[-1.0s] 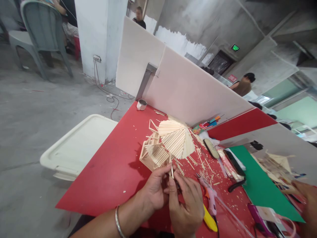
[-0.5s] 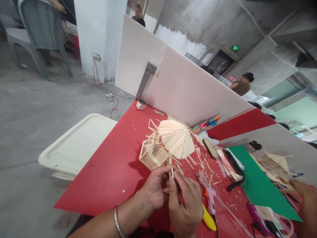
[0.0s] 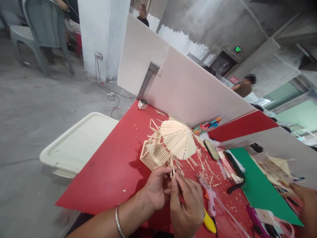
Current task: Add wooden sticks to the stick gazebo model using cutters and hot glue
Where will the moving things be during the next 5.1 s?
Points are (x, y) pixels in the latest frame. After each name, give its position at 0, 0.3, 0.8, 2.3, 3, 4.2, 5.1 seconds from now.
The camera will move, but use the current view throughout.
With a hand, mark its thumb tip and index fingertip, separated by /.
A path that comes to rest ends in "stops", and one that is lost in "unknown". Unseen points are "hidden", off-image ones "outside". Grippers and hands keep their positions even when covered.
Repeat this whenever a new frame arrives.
left hand: (172, 169)/(176, 169) (172, 169)/(174, 169) (174, 166)/(174, 169) (174, 166)/(174, 168) (173, 165)/(174, 167) stops
right hand: (174, 182)/(174, 175) (174, 182)/(173, 176) (173, 181)/(173, 175) (173, 183)/(174, 176) (174, 183)/(176, 176) (179, 178)/(178, 170) (179, 179)/(178, 171)

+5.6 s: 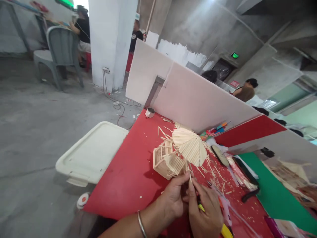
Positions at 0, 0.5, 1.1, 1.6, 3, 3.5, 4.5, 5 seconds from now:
short wooden stick: (190, 177) (201, 181) (202, 182) (198, 177) (198, 172) stops
left hand: (190, 172)/(190, 178) (199, 181)/(198, 186) (197, 186)/(201, 187) (194, 181)/(196, 182) (198, 169)/(197, 173) (199, 169)/(197, 175) (198, 171)/(197, 175) (198, 172)/(196, 175)
right hand: (191, 188)/(192, 180) (204, 188)/(208, 184) (204, 187)/(212, 185) (201, 184)/(206, 181) (202, 182)/(200, 174) (203, 184)/(201, 174) (201, 182)/(199, 176) (200, 183)/(199, 176)

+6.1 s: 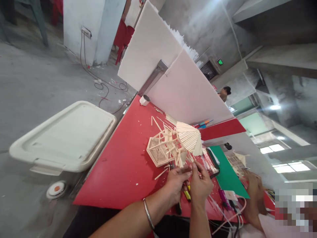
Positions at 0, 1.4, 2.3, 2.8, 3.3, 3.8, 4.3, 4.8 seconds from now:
short wooden stick: (192, 163) (191, 160) (194, 158) (200, 158) (202, 167) (202, 166) (195, 159) (193, 158)
left hand: (193, 174)/(190, 167) (193, 172)/(189, 167) (195, 167)/(189, 164) (195, 165)/(194, 163) (195, 161)/(193, 160) (190, 159)/(190, 160) (193, 158)/(192, 158) (193, 159)/(192, 160)
right hand: (195, 164)/(194, 161) (195, 164)/(193, 161) (199, 162)/(194, 159) (205, 164)/(200, 160) (210, 176)/(203, 171) (209, 174)/(203, 168) (204, 168)/(199, 162) (201, 167)/(197, 162)

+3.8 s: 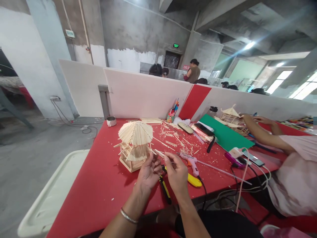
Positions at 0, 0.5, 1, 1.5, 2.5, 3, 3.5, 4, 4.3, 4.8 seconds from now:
short wooden stick: (160, 153) (154, 151) (152, 151) (151, 151) (151, 151) (152, 151) (151, 150) (153, 149) (154, 150) (155, 152)
left hand: (153, 152)/(153, 154) (155, 150)/(155, 150) (155, 151)/(155, 152) (156, 151)/(156, 153) (155, 151)/(155, 154) (156, 151)/(155, 153) (155, 152)/(155, 153) (157, 156)/(155, 155) stops
right hand: (167, 157)/(164, 154) (160, 155)/(156, 152) (157, 155)/(154, 153) (157, 155)/(154, 153) (158, 156)/(155, 154) (158, 156)/(154, 154) (158, 156)/(154, 153) (160, 155)/(157, 153) (160, 156)/(158, 153) (161, 158)/(159, 155)

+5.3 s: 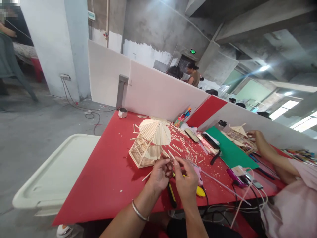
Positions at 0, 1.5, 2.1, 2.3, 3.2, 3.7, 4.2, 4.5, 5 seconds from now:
short wooden stick: (171, 155) (172, 158) (171, 158) (171, 157) (169, 155) (174, 163) (175, 161) stops
left hand: (170, 160)/(169, 161) (168, 158)/(169, 164) (167, 158)/(168, 164) (166, 159)/(169, 164) (165, 158)/(167, 162) (174, 162)/(173, 163) (179, 162)/(175, 164) stops
right hand: (177, 163)/(175, 159) (173, 165)/(178, 160) (173, 166)/(177, 160) (173, 164)/(177, 159) (169, 160)/(171, 156) (178, 169)/(176, 165) stops

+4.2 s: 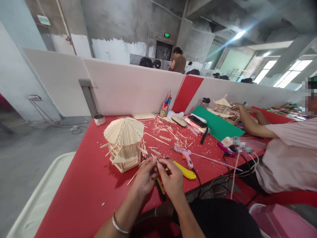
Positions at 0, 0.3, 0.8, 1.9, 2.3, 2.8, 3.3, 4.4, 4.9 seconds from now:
short wooden stick: (155, 158) (155, 157) (155, 157) (155, 157) (157, 168) (153, 170) (154, 175) (128, 217) (125, 212)
yellow utility knife: (184, 171) (184, 171) (184, 171) (184, 171) (175, 165) (176, 167) (166, 188) (148, 221) (155, 214)
left hand: (157, 159)/(157, 160) (158, 158)/(156, 161) (159, 160)/(156, 160) (160, 160)/(158, 162) (160, 171)/(156, 174) (157, 175)/(153, 178) (157, 181)/(157, 179) outside (124, 225)/(127, 224)
right hand: (160, 164)/(157, 161) (161, 163)/(157, 161) (161, 164)/(156, 161) (168, 166)/(164, 164) (180, 169)/(178, 162) (179, 174)/(176, 161) (170, 194)/(165, 178) outside/(153, 214) (161, 231)/(153, 208)

